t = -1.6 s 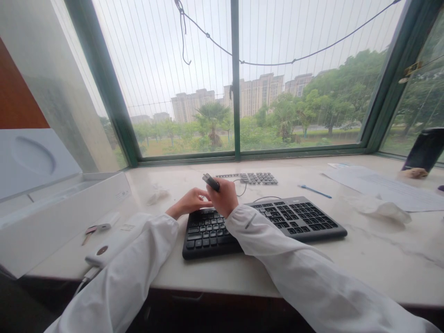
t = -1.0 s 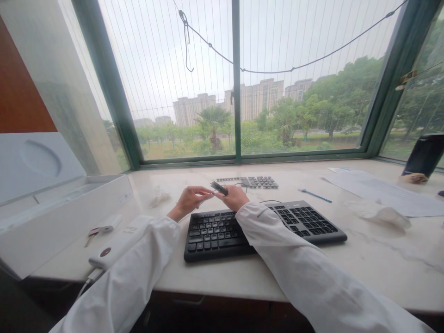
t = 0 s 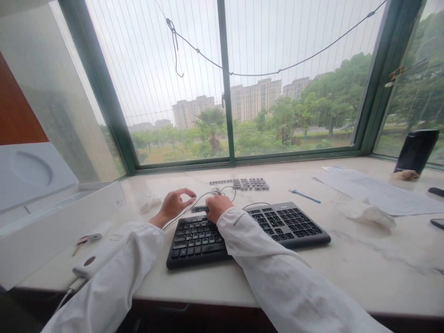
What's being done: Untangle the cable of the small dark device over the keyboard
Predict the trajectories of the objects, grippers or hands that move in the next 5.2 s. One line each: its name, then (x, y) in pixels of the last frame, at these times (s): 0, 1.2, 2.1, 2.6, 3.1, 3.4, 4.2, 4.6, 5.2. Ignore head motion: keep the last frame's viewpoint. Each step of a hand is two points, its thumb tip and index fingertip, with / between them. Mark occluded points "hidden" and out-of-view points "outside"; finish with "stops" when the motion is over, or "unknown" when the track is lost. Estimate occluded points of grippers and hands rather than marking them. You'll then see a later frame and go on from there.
small dark handheld tool: (201, 209) hidden hidden (196, 214) (202, 198) (228, 178) (223, 181) stops
small black keycap: (194, 198) (208, 183) stops
left hand: (195, 198)/(194, 196) (207, 184)/(206, 183) (208, 184)/(207, 183) (207, 182)/(206, 180) (202, 186)/(201, 187) (207, 192)/(208, 197) (211, 203)/(213, 209) (213, 204)/(215, 211) (216, 208)/(216, 216)
right hand: (209, 210)/(209, 208) (206, 213)/(203, 212) (206, 214)/(204, 212) (206, 214)/(204, 211) (211, 202)/(210, 201) (216, 174)/(212, 184) (212, 180)/(212, 181) (212, 181)/(212, 182) (213, 177)/(212, 182)

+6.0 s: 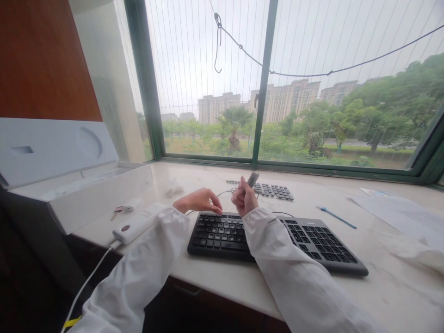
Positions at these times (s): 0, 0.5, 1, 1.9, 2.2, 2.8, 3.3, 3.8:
small dark handheld tool: (251, 182) (245, 185) (240, 188) (242, 189) (238, 187) (230, 185) (233, 184) (237, 186)

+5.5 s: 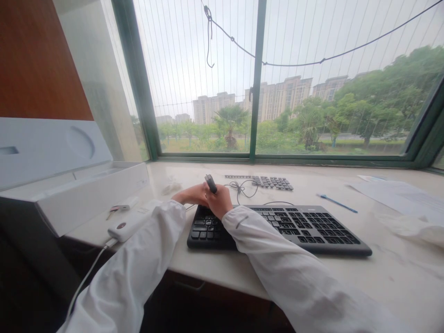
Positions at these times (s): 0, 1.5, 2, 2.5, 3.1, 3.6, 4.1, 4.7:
small dark handheld tool: (212, 185) (221, 181) (217, 183) (224, 179) (227, 178) (230, 172) (281, 193) (278, 192)
small black keycap: hidden hidden hidden hidden (218, 186) (211, 185) (206, 180) (206, 180)
right hand: (205, 187)/(207, 198) (212, 179)/(214, 193) (209, 181)/(211, 194) (217, 175)/(216, 189) (220, 182)/(221, 188) (230, 175)/(229, 177) (287, 191)/(285, 189) (286, 194)/(282, 191)

